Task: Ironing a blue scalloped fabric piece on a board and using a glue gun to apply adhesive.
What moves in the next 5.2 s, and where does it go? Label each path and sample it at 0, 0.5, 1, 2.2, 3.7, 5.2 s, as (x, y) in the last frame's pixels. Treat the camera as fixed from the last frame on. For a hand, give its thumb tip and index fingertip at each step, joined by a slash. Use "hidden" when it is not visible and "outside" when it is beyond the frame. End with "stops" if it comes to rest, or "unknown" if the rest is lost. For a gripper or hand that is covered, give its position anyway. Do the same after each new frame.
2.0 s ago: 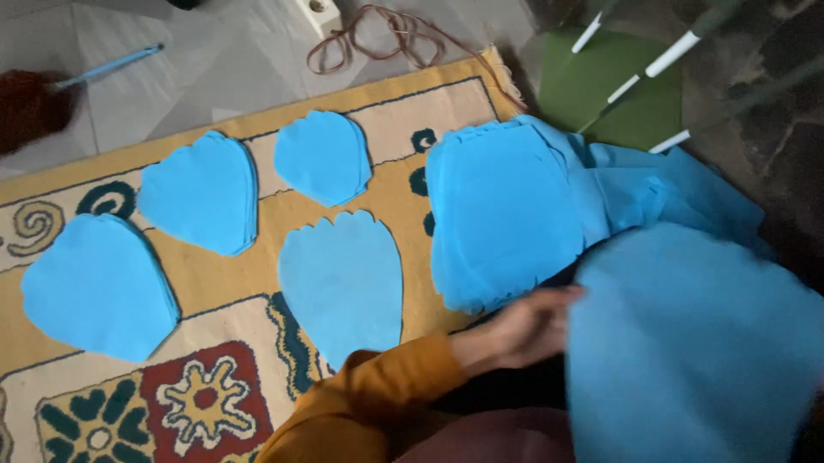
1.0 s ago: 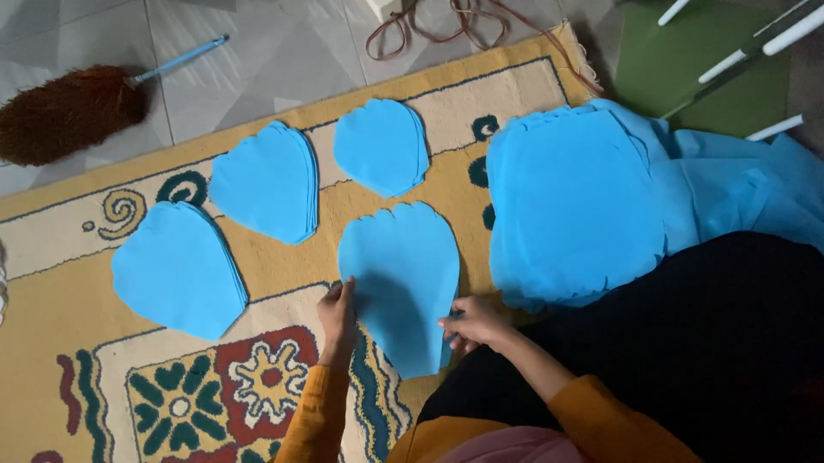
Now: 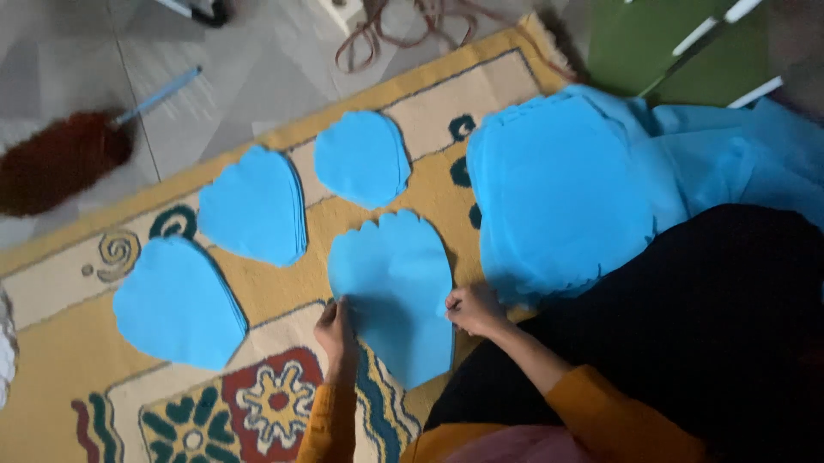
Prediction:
blue scalloped fabric petal: (393, 293) (388, 284) (394, 288) (401, 277) hidden hidden
blue scalloped fabric petal: (566, 195) (566, 195) (566, 195) (566, 195) outside outside
left hand: (343, 294)/(345, 299) (333, 293)/(342, 294) (402, 277)/(397, 246) (441, 218)/(440, 197) outside outside
right hand: (451, 310)/(448, 307) (440, 304)/(442, 296) (442, 294)/(438, 275) (506, 324)/(508, 287) outside outside

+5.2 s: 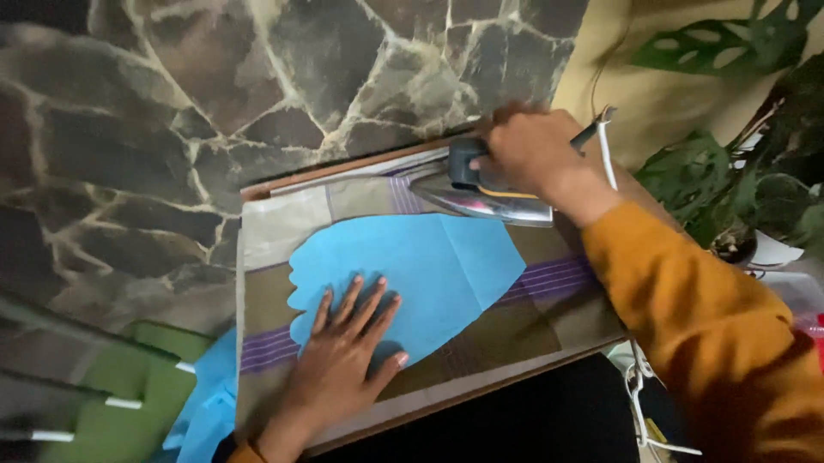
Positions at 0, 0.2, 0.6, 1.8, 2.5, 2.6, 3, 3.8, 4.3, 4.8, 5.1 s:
grey and chrome clothes iron: (500, 190) (501, 189) (472, 246) (503, 286) (470, 283) (494, 269) (392, 316) (350, 341) (469, 286) (354, 282) (331, 261)
left hand: (405, 357)/(396, 300) (402, 360)/(391, 309) (369, 351)/(368, 343) (347, 392)/(342, 388) (320, 393)/(285, 365) (316, 392)/(286, 364) (317, 393)/(297, 363) (296, 405)/(290, 388) (381, 402)/(366, 374) (397, 412)/(374, 370) (393, 412)/(371, 371)
right hand: (482, 166)/(488, 131) (469, 176)/(470, 140) (437, 252)/(459, 220) (484, 288)/(505, 263) (455, 288)/(488, 255) (478, 259)/(508, 226) (377, 301)/(421, 280) (317, 352)/(368, 320) (452, 278)/(499, 257) (325, 270)/(376, 250) (296, 246)/(337, 224)

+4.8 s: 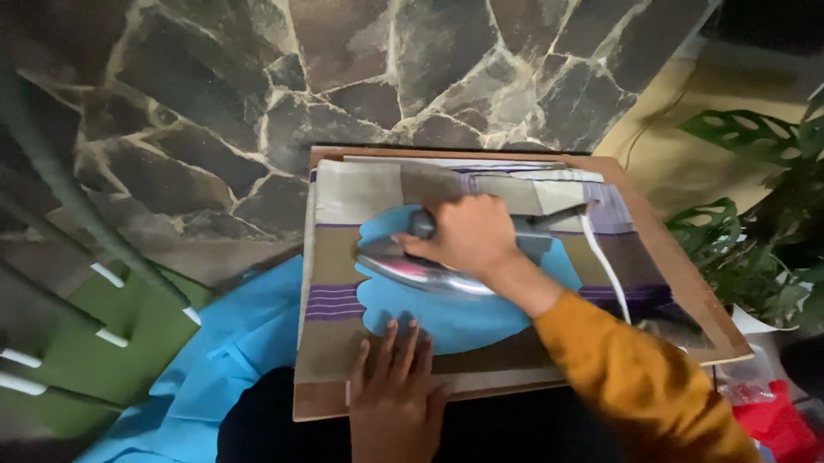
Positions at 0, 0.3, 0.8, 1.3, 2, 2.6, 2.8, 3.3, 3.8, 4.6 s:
grey and chrome clothes iron: (453, 255) (424, 229) (511, 311) (457, 223) (498, 258) (446, 274) (422, 277) (460, 311) (544, 307) (567, 265)
left hand: (447, 391)/(430, 347) (445, 390)/(429, 346) (428, 380)/(421, 372) (479, 363)/(446, 322) (466, 384)/(442, 335) (480, 414)/(440, 376) (493, 440)/(459, 411) (365, 417)/(362, 386) (415, 360)/(414, 328) (452, 369)/(434, 355)
right hand: (398, 240)/(449, 232) (372, 210)/(413, 199) (461, 302)/(493, 291) (412, 204)/(454, 197) (453, 245)/(501, 240) (394, 271)/(439, 256) (366, 277)/(407, 265) (403, 305)/(440, 287) (506, 315)/(517, 290) (527, 254)/(557, 238)

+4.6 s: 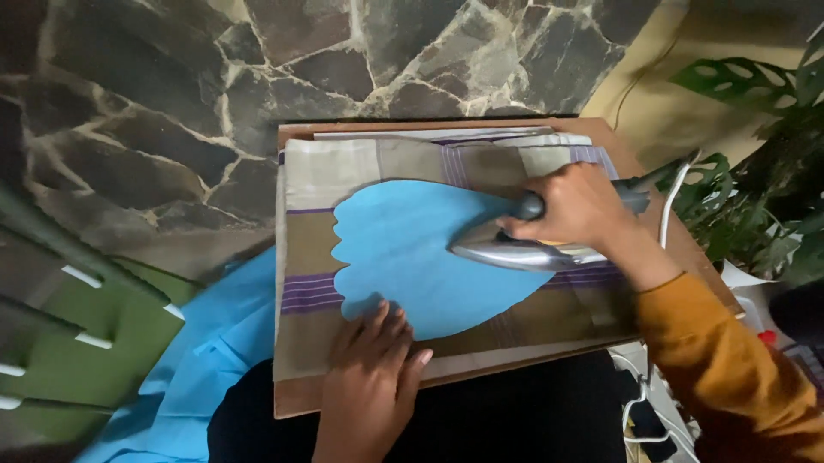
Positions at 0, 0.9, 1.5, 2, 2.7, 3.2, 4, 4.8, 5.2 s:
grey and chrome clothes iron: (547, 231) (555, 268) (457, 237) (486, 293) (539, 267) (419, 198) (418, 253) (417, 282) (400, 282)
left hand: (428, 351)/(410, 338) (461, 353)/(432, 320) (410, 365)/(385, 345) (381, 360)/(364, 381) (453, 365)/(426, 328) (450, 365)/(425, 329) (394, 359)/(367, 330) (253, 366)/(264, 363) (291, 359)/(294, 356)
right hand: (505, 223)/(536, 203) (503, 246)/(541, 239) (401, 222)/(444, 211) (444, 301)/(469, 276) (490, 258)/(527, 239) (363, 176)/(408, 166) (355, 232)/(405, 221) (344, 269)/(397, 253) (335, 284)/(375, 258)

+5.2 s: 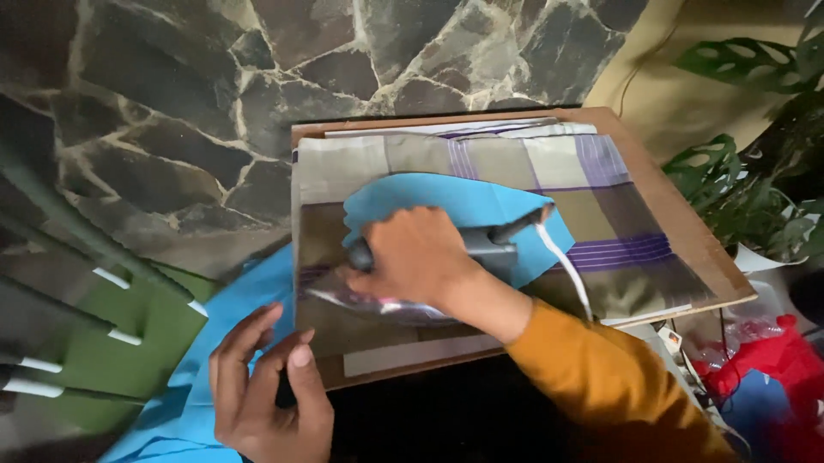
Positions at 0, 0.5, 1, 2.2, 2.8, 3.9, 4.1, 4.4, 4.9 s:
grey and chrome clothes iron: (412, 273) (525, 274) (451, 192) (538, 245) (480, 236) (449, 285) (425, 285) (489, 289) (444, 240)
left hand: (308, 343)/(312, 341) (398, 304)/(371, 274) (425, 311)/(400, 270) (368, 309)/(334, 267) (408, 321)/(380, 284) (306, 341)/(307, 337) (308, 348)/(317, 343) (346, 329)/(345, 321) (421, 339)/(393, 312)
right hand: (349, 275)/(388, 250) (456, 244)/(505, 238) (399, 169)/(437, 158) (497, 251)/(514, 224) (423, 227)/(468, 213) (382, 284)/(426, 265) (355, 290)/(399, 258) (430, 282)/(468, 263) (386, 222)/(433, 209)

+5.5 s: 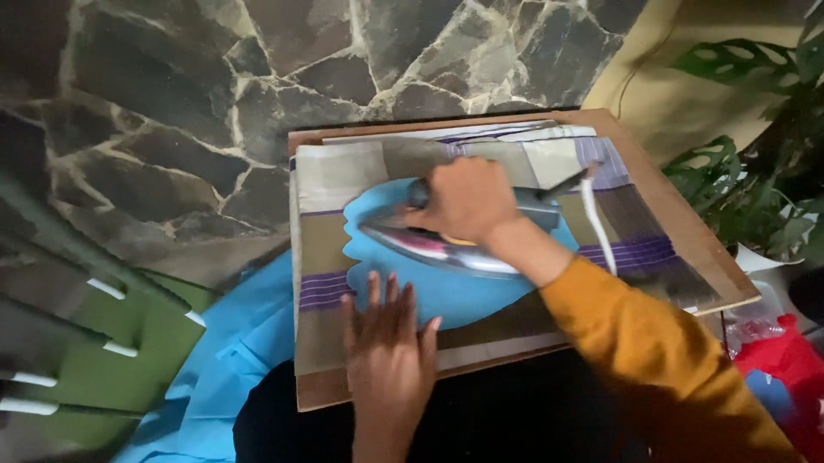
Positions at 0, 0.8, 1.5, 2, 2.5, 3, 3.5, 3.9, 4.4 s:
grey and chrome clothes iron: (460, 231) (546, 201) (504, 288) (492, 238) (423, 263) (494, 279) (430, 236) (446, 239) (418, 199)
left hand: (439, 322)/(409, 294) (452, 317)/(431, 283) (312, 302)/(302, 278) (337, 303)/(322, 277) (324, 298)/(300, 268) (352, 304)/(334, 274) (374, 310)/(356, 290) (378, 313)/(364, 284) (378, 314)/(376, 289)
right hand: (403, 211)/(453, 199) (499, 185)/(546, 170) (451, 292)/(485, 270) (432, 227)/(470, 214) (366, 263)/(405, 240) (436, 284)/(471, 260) (371, 224)/(415, 205) (382, 225)/(440, 211) (362, 182)/(400, 166)

